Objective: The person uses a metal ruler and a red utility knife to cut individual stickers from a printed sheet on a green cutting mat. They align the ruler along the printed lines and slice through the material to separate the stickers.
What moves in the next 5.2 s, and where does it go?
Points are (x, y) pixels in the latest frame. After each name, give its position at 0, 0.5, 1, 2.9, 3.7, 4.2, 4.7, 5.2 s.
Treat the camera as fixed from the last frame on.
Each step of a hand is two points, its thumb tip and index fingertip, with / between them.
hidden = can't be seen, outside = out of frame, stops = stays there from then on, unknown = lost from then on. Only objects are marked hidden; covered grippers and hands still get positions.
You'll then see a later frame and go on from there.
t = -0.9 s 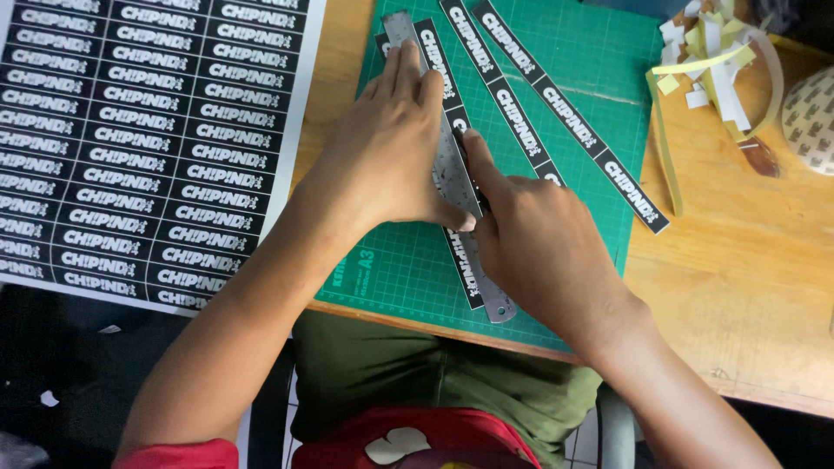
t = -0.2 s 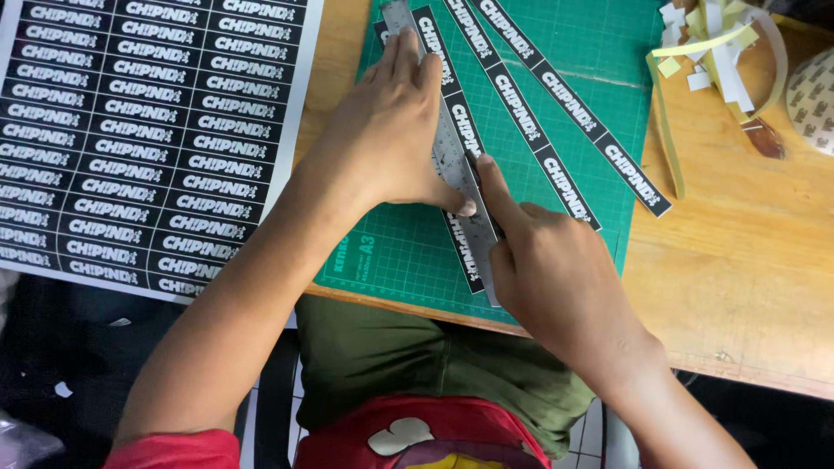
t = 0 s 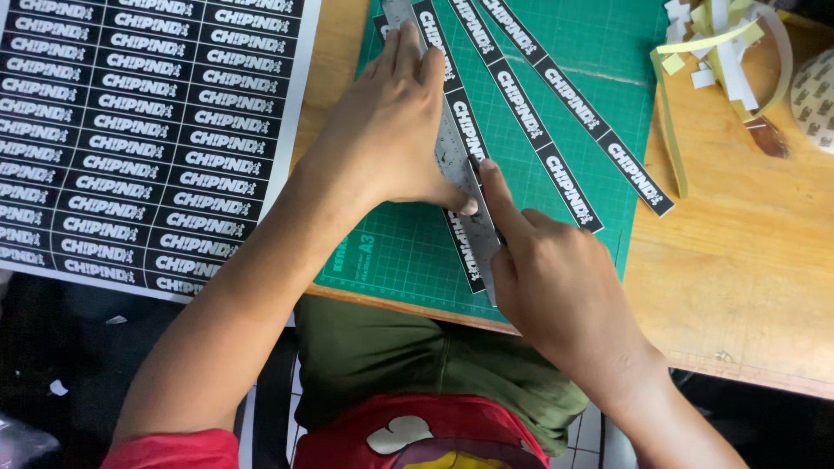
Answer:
red utility knife: (496, 221) (503, 240) hidden (524, 294) (554, 336) (632, 94) (629, 102) (629, 102)
metal ruler: (452, 154) (457, 158) (460, 159) (466, 169) (463, 171) (459, 154) (447, 129) (453, 151)
left hand: (471, 217)/(433, 64) (473, 216)/(434, 69) (472, 214)/(436, 60) (475, 210)/(441, 98) (474, 213)/(449, 48) (478, 205)/(436, 56) (408, 88)/(418, 73) (414, 104)/(430, 59)
right hand: (508, 249)/(487, 166) (520, 290)/(501, 201) (527, 305)/(505, 219) (547, 375)/(530, 297) (575, 391)/(552, 313) (634, 125)/(606, 63) (409, 234)/(372, 207) (308, 258)/(317, 242)

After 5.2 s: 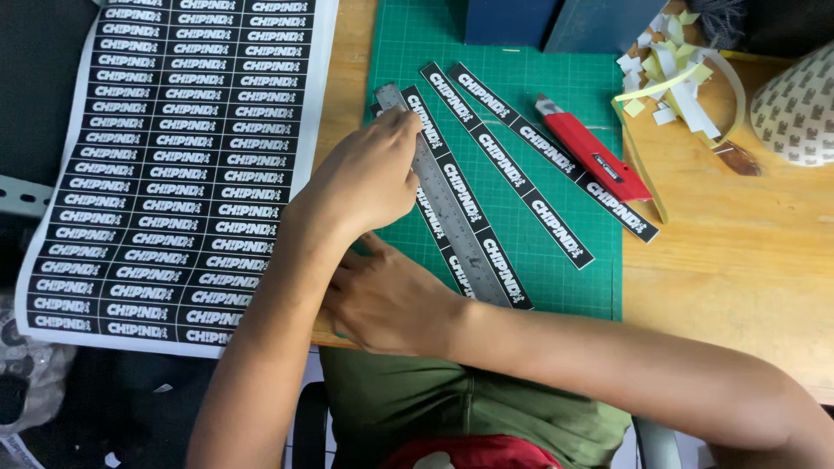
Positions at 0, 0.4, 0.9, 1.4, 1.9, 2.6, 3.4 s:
metal ruler: (443, 205) (450, 200) (453, 219) (450, 216) (451, 221) (450, 215) (433, 221)
black sticker strip: (464, 194) (464, 194) (464, 194) (464, 195) (464, 200) (477, 211) (500, 123)
black sticker strip: (429, 216) (429, 216) (429, 216) (429, 216) (429, 216) (429, 216) (442, 205)
left hand: (404, 170)/(414, 132) (415, 161)/(414, 142) (405, 128)/(407, 115) (416, 146)/(406, 117) (416, 154)/(406, 122) (452, 198)/(406, 119) (431, 210)/(391, 114)
right hand: (323, 312)/(331, 296) (329, 314)/(349, 305) (448, 111)/(428, 101) (418, 114)/(414, 80) (406, 108)/(411, 100) (460, 179)/(448, 141) (453, 219)/(421, 176)

